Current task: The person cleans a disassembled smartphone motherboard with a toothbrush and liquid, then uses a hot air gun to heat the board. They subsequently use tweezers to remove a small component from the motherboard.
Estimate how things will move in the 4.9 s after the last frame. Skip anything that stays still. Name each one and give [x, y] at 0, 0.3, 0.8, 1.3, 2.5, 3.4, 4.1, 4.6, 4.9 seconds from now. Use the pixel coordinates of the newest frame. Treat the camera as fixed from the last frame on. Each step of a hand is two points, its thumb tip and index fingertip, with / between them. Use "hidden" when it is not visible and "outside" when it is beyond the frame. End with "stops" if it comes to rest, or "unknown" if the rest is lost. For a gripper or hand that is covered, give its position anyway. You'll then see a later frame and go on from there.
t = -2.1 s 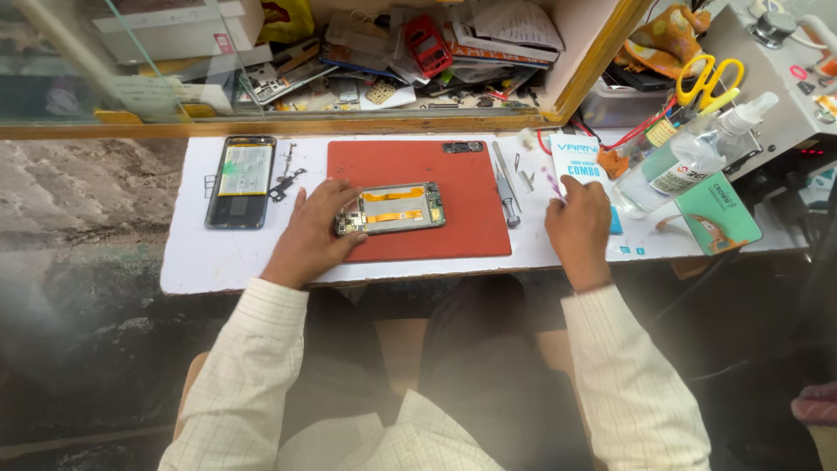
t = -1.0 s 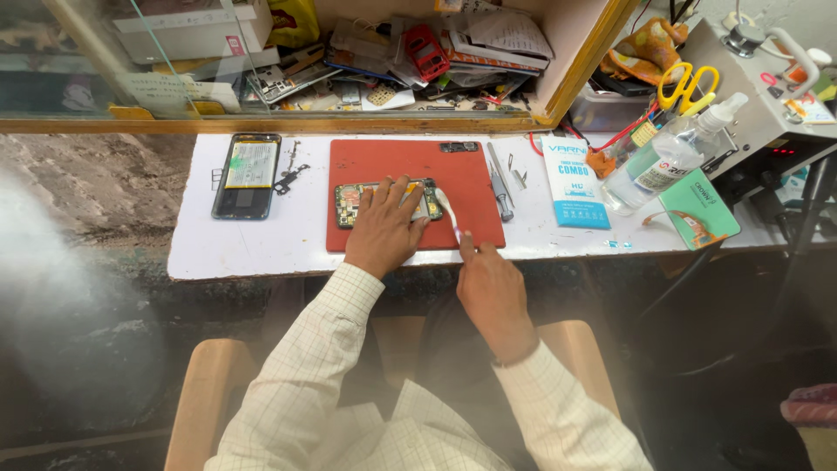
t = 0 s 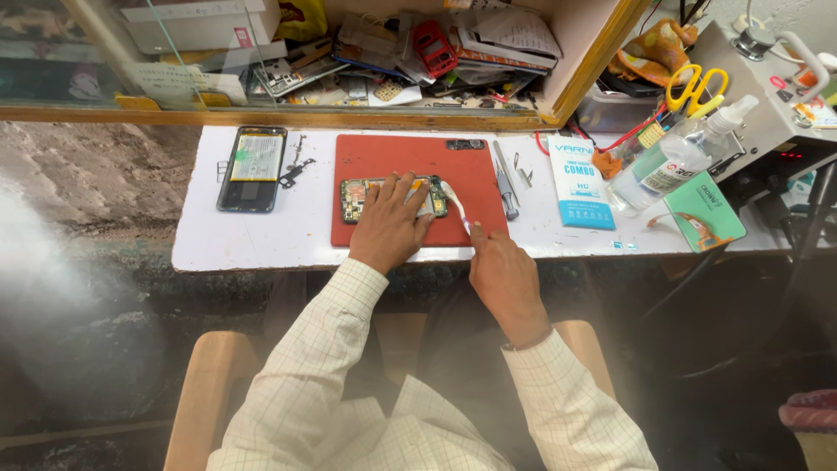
white and purple toothbrush: [466, 224] [458, 203] [465, 197] [469, 194] [458, 236] [449, 219] [451, 205] [454, 204] [465, 223]
right hand: [481, 250]/[478, 222] [478, 227]/[468, 203] [491, 212]/[472, 196] [495, 208]/[476, 192] [474, 270]/[471, 240] [459, 247]/[461, 220] [466, 224]/[462, 210] [470, 225]/[464, 204] [481, 252]/[477, 227]

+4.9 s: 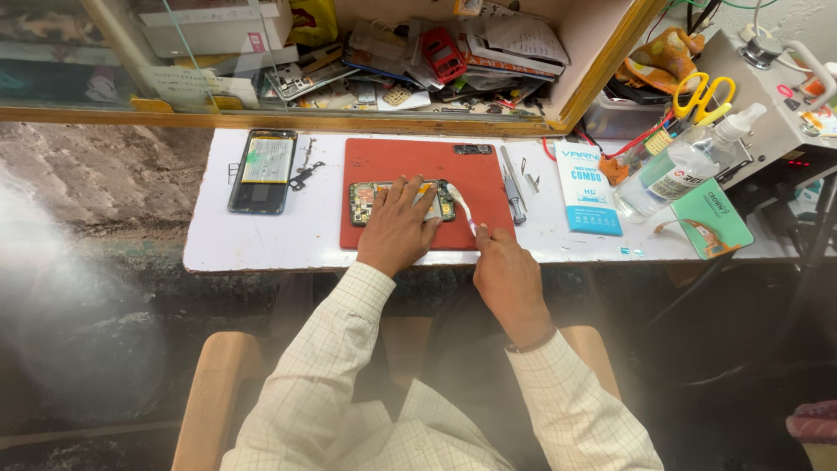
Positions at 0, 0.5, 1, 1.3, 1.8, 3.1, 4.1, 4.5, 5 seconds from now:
white and purple toothbrush: [472, 225] [471, 233] [465, 223] [464, 210] [464, 205] [470, 229] [469, 227] [476, 217] [465, 212]
right hand: [488, 254]/[484, 229] [489, 262]/[482, 234] [480, 249]/[475, 223] [483, 231]/[473, 211] [483, 222]/[470, 201] [483, 255]/[480, 229] [489, 251]/[480, 229] [492, 236]/[483, 216] [483, 227]/[472, 211]

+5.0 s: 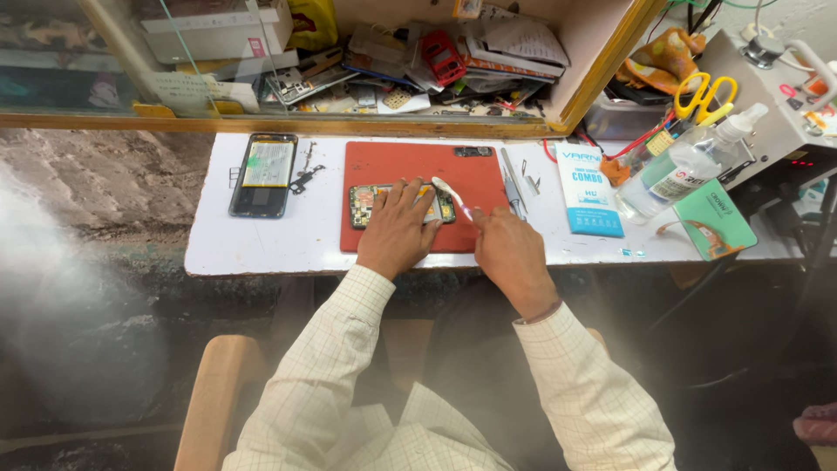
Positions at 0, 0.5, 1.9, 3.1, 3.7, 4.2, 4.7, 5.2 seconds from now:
white and purple toothbrush: [467, 213] [477, 202] [476, 244] [535, 191] [536, 192] [543, 193] [550, 200] [550, 200]
left hand: [438, 222]/[430, 189] [438, 221]/[430, 189] [438, 222]/[430, 189] [440, 230]/[434, 163] [443, 222]/[428, 155] [444, 221]/[423, 153] [440, 228]/[424, 166] [441, 226]/[426, 168]
right hand: [486, 228]/[474, 212] [497, 221]/[485, 205] [491, 275]/[486, 247] [536, 208]/[540, 192] [537, 208]/[540, 192] [541, 207]/[545, 193] [653, 205]/[657, 196] [665, 201]/[670, 190]

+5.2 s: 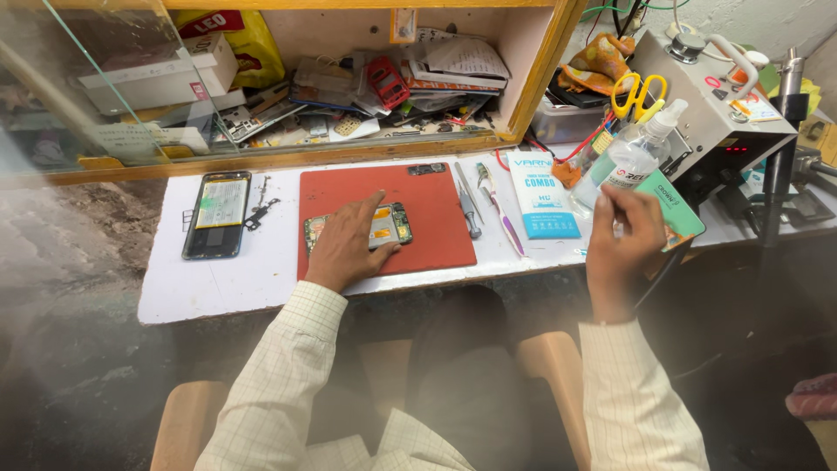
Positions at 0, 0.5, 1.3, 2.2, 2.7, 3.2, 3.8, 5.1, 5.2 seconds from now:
white and purple toothbrush: [501, 211] [501, 211] [501, 211] [501, 211] [501, 211] [501, 211] [501, 211] [499, 193] [506, 190]
clear plastic spray bottle: [624, 162] [624, 162] [626, 173] [454, 313] [452, 317] [457, 325] [635, 190] [629, 173] [629, 173]
left hand: [398, 248]/[377, 193] [398, 247]/[377, 191] [395, 249]/[374, 191] [399, 259]/[398, 198] [401, 267]/[395, 204] [402, 265]/[389, 209] [386, 258]/[375, 210] stops
right hand: [603, 204]/[605, 192] [511, 152]/[519, 138] [652, 129]/[688, 102] [429, 245]/[433, 207] [425, 249]/[429, 210] [436, 256]/[441, 221] [676, 137]/[712, 115] [509, 219]/[515, 192] [510, 226]/[513, 199]

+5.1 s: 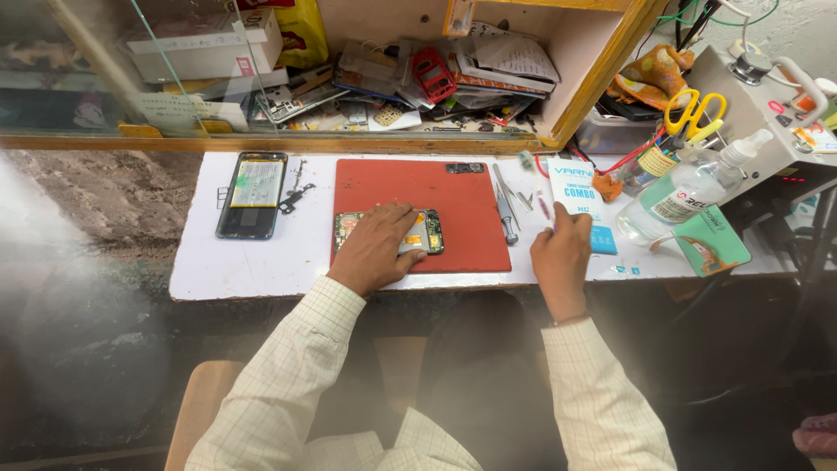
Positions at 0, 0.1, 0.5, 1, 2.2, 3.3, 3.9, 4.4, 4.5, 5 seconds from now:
white and purple toothbrush: [543, 203] [551, 200] [465, 268] [453, 246] [452, 248] [446, 231] [452, 252] [456, 265] [457, 266] [454, 277]
left hand: [423, 255]/[414, 209] [423, 255]/[417, 209] [420, 257]/[409, 217] [410, 255]/[401, 224] stops
right hand: [549, 230]/[557, 203] [550, 237]/[555, 210] [473, 315]/[472, 284] [462, 297]/[463, 258] [469, 300]/[464, 260] [467, 283]/[461, 245] [470, 307]/[465, 266] [476, 322]/[471, 280] [479, 325]/[475, 286] [474, 334]/[468, 288]

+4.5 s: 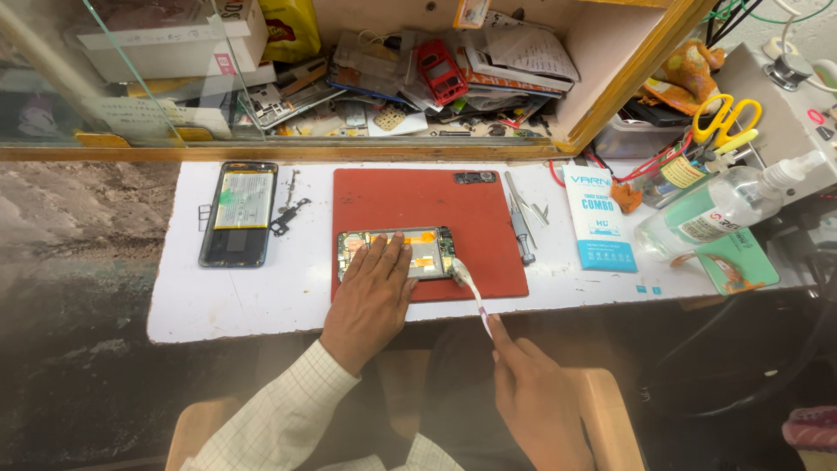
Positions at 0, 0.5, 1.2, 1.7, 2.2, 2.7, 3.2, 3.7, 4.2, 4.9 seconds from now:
opened smartphone frame with motherboard: [398, 255] [397, 254] [398, 254] [399, 252] [399, 254] [400, 251] [399, 253] [400, 249] [396, 241] [415, 213]
white and purple toothbrush: [481, 309] [476, 319] [478, 268] [480, 271] [479, 262] [558, 223] [573, 224] [557, 219] [569, 204] [574, 210]
left hand: [412, 281]/[405, 246] [413, 280]/[406, 245] [413, 281]/[406, 246] [414, 278]/[407, 243] [413, 279]/[406, 244] [414, 279]/[406, 243] [417, 282]/[412, 237] [437, 278]/[427, 216] [432, 268]/[424, 194] [456, 196]/[408, 151]
right hand: [497, 360]/[492, 316] [491, 367]/[484, 317] [493, 305]/[485, 271] [503, 302]/[487, 268] [511, 295]/[493, 263] [564, 252]/[563, 234] [565, 231]/[573, 216] [552, 232]/[555, 210] [569, 232]/[551, 215] [540, 301]/[556, 258]

